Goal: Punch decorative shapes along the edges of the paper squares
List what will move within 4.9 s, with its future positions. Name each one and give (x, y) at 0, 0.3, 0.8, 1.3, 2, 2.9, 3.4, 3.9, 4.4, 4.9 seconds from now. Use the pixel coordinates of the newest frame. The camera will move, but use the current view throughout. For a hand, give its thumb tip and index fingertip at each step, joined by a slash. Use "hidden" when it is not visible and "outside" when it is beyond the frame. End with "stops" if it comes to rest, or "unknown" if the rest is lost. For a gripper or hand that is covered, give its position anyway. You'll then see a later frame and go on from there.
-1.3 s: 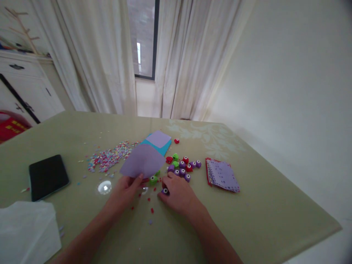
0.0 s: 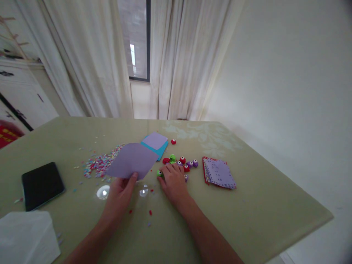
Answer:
purple paper square: (133, 161) (133, 163) (135, 161) (137, 167) (140, 165) (142, 165) (142, 168) (132, 162) (128, 161) (133, 161)
green craft punch: (160, 174) (158, 172) (156, 177) (157, 177) (156, 179) (152, 184) (154, 184) (161, 185) (151, 183) (156, 180)
left hand: (140, 171)/(138, 172) (140, 174)/(138, 183) (143, 174)/(142, 183) (147, 178)/(144, 189) (148, 180)/(145, 193) (149, 180)/(147, 192) (150, 180)/(147, 194) (141, 176)/(140, 189) (138, 174)/(137, 187) (141, 176)/(139, 180)
right hand: (158, 177)/(159, 172) (154, 176)/(160, 172) (149, 182)/(153, 174) (149, 183)/(155, 173) (150, 182)/(152, 178) (148, 180)/(151, 186) (144, 184)/(147, 187) (156, 171)/(164, 171) (150, 188)/(153, 174) (155, 188)/(152, 179)

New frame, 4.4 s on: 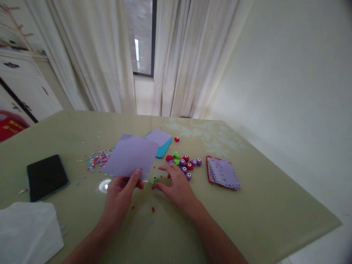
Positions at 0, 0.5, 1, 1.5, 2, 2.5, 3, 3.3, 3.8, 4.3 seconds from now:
purple paper square: (131, 157) (136, 157) (140, 157) (135, 156) (140, 158) (137, 157) (140, 159) (143, 162) stops
green craft punch: (154, 180) (159, 177) (157, 176) (159, 176) (158, 177) (158, 177) (158, 177) (160, 176) (157, 179) (156, 180)
left hand: (141, 170)/(140, 184) (144, 173)/(141, 177) (142, 172)/(140, 175) (141, 170)/(139, 175) (148, 173)/(145, 179) (146, 173)/(143, 179) (148, 174)/(146, 181) (150, 176)/(148, 185) (152, 177)/(150, 188) (153, 178)/(151, 186)
right hand: (152, 185)/(155, 171) (157, 185)/(154, 176) (151, 178)/(154, 172) (150, 180)/(156, 173) (150, 182)/(154, 174) (150, 183)/(154, 175) (150, 183)/(154, 177) (154, 176)/(157, 175) (155, 176)/(156, 176) (153, 176)/(158, 182)

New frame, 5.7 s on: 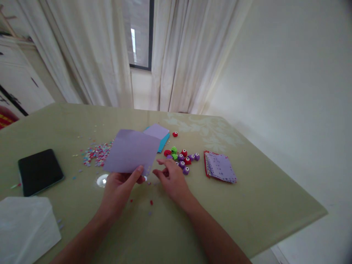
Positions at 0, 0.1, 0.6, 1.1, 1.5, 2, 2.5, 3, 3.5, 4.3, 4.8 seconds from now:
purple paper square: (132, 153) (132, 152) (131, 153) (130, 154) (134, 153) (135, 154) (136, 154) (137, 155) (137, 156) (136, 160) (136, 160)
purple craft punch: (169, 158) (169, 158) (166, 164) (158, 164) (157, 169) (156, 169) (155, 170) (155, 168) (152, 167) (151, 170) (150, 169)
right hand: (155, 171)/(155, 162) (167, 163)/(167, 155) (165, 168)/(165, 161) (159, 168)/(160, 159) (156, 172)/(157, 164) (154, 173)/(154, 166) (153, 176)/(154, 168) (155, 170)/(155, 165) (155, 169)/(154, 166) (153, 170)/(153, 170) (154, 169)/(153, 171)

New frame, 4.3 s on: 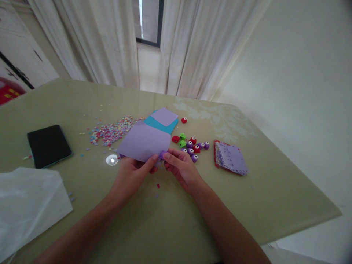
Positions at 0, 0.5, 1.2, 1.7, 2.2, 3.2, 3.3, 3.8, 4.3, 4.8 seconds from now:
purple paper square: (145, 143) (144, 143) (145, 143) (145, 144) (146, 143) (142, 139) (142, 140) (141, 135) (139, 133) (135, 132)
purple craft punch: (163, 155) (163, 155) (163, 155) (163, 155) (162, 156) (171, 150) (171, 150) (172, 150) (168, 169) (163, 158)
left hand: (159, 157)/(156, 166) (158, 156)/(156, 165) (159, 157)/(156, 166) (159, 156)/(156, 166) (160, 157)/(156, 165) (154, 155)/(151, 169) (153, 154)/(150, 167) (154, 154)/(150, 164) (153, 153)/(150, 163) (150, 150)/(147, 167)
right hand: (163, 155)/(161, 155) (163, 154)/(162, 156) (163, 154)/(162, 156) (163, 155)/(162, 156) (163, 154)/(163, 160) (173, 148)/(169, 149) (174, 147)/(170, 147) (171, 148)/(169, 146) (161, 169)/(157, 157) (159, 161)/(162, 155)

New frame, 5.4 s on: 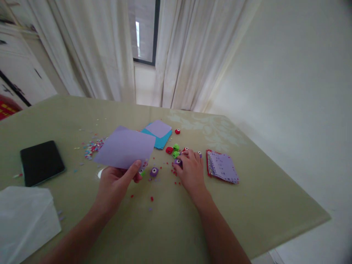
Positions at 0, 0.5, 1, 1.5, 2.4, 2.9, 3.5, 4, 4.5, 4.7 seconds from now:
purple paper square: (125, 149) (145, 163) (130, 149) (135, 151) (135, 153) (135, 153) (138, 153) (138, 153) (143, 154) (146, 153)
purple craft punch: (178, 163) (181, 151) (164, 161) (159, 165) (160, 165) (160, 165) (159, 165) (158, 167) (156, 170) (152, 172)
left hand: (140, 162)/(137, 177) (157, 171)/(154, 173) (145, 163)/(142, 173) (148, 165)/(144, 181) (148, 165)/(144, 178) (148, 166)/(144, 178) (149, 167)/(144, 180) (151, 168)/(146, 178) (152, 170)/(148, 173) (151, 166)/(146, 174)
right hand: (176, 163)/(175, 160) (177, 153)/(180, 149) (157, 166)/(164, 157) (151, 174)/(158, 162) (153, 173)/(158, 161) (154, 173)/(159, 160) (156, 168)/(159, 160) (156, 168)/(156, 161) (156, 165)/(157, 165) (153, 166)/(155, 172)

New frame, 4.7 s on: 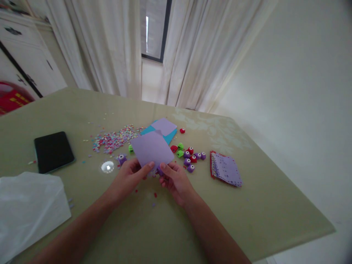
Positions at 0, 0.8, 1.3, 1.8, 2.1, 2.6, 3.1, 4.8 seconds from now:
purple paper square: (152, 150) (155, 150) (148, 146) (147, 148) (146, 145) (147, 152) (146, 152) (147, 149)
purple craft punch: (159, 169) (157, 169) (166, 166) hidden hidden hidden hidden (155, 175)
left hand: (157, 163)/(152, 170) (157, 164)/(153, 172) (153, 160)/(148, 169) (150, 161)/(147, 169) (151, 164)/(147, 168) (155, 169)/(154, 169) (149, 169)/(149, 164) (146, 156)/(148, 156)
right hand: (159, 163)/(160, 169) (157, 164)/(158, 170) (169, 157)/(164, 165) (156, 165)/(160, 165) (154, 169)/(158, 171) (161, 171)/(162, 175) (160, 175)/(160, 177) (178, 161)/(179, 153)

